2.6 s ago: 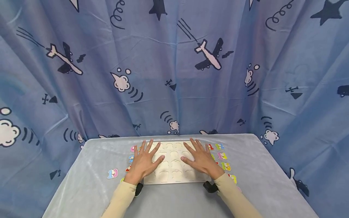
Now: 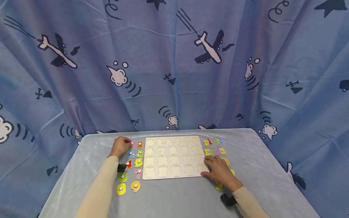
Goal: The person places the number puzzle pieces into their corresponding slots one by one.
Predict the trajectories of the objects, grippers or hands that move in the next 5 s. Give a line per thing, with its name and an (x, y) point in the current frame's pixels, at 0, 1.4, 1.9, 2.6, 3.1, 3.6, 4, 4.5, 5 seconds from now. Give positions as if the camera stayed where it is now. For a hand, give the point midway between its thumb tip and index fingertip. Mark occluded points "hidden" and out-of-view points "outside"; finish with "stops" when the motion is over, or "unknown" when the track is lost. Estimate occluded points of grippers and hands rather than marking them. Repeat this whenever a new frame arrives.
pink number 0 puzzle piece: (133, 144) (149, 143) stops
orange number 1 puzzle piece: (140, 145) (140, 145) (140, 145) (140, 145) (140, 145) (140, 145) (146, 142) (157, 141) (159, 142)
left hand: (137, 143) (154, 142) (156, 142) (148, 139) (146, 144) (147, 144) (153, 141) (163, 141) (166, 141)

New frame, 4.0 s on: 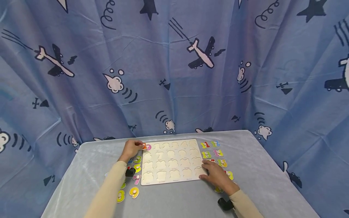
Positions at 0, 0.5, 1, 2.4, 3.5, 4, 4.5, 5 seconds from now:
orange number 1 puzzle piece: (144, 147) (154, 146) (157, 146) stops
blue number 2 puzzle piece: (129, 160) (129, 160) (129, 160) (129, 160) (129, 160) (129, 160) (139, 154) (153, 149)
left hand: (150, 145) (161, 145) (163, 145) (149, 142) (135, 157) (135, 159) (144, 154) (158, 148)

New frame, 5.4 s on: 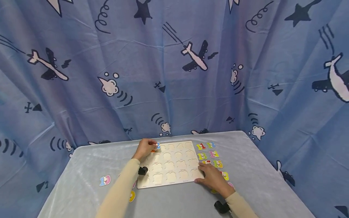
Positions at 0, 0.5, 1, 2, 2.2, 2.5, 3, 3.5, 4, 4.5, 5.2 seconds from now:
green number 3 puzzle piece: (134, 162) (134, 162) (134, 162) (134, 162) (134, 162) (134, 162) (134, 162) (134, 162) (134, 162) (134, 162) (145, 153)
left hand: (163, 145) (167, 147) (169, 147) (169, 148) (168, 147) (163, 143) (155, 146) (143, 151) (140, 159) (141, 161) (151, 152)

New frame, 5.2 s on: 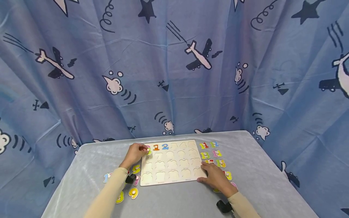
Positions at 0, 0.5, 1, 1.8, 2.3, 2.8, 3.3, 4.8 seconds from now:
green number 3 puzzle piece: (148, 151) (165, 146) (174, 146) stops
left hand: (155, 150) (171, 144) (180, 144) (180, 146) (180, 146) (177, 142) (162, 142) (132, 169)

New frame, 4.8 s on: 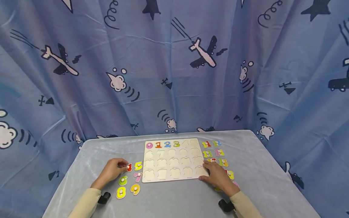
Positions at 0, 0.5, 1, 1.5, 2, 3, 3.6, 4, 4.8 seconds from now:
red number 4 puzzle piece: (129, 168) (129, 168) (129, 168) (129, 164) (145, 153) (177, 144) (184, 143) stops
left hand: (134, 167) (134, 168) (135, 168) (135, 164) (151, 153) (182, 144) (190, 142) (191, 144) (189, 140)

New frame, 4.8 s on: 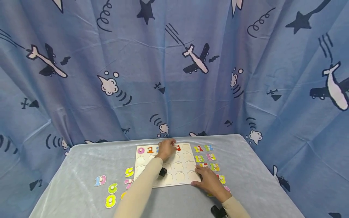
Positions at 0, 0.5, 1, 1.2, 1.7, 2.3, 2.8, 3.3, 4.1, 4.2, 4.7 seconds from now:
yellow number 5 puzzle piece: (129, 172) (129, 172) (129, 172) (129, 172) (129, 172) (130, 171) (130, 171) (131, 167) (154, 155) (158, 155) (174, 148)
left hand: (182, 145) (172, 148) (158, 154) (150, 154) (138, 160) (136, 170) (136, 170) (137, 166) (161, 154) (165, 154) (180, 148)

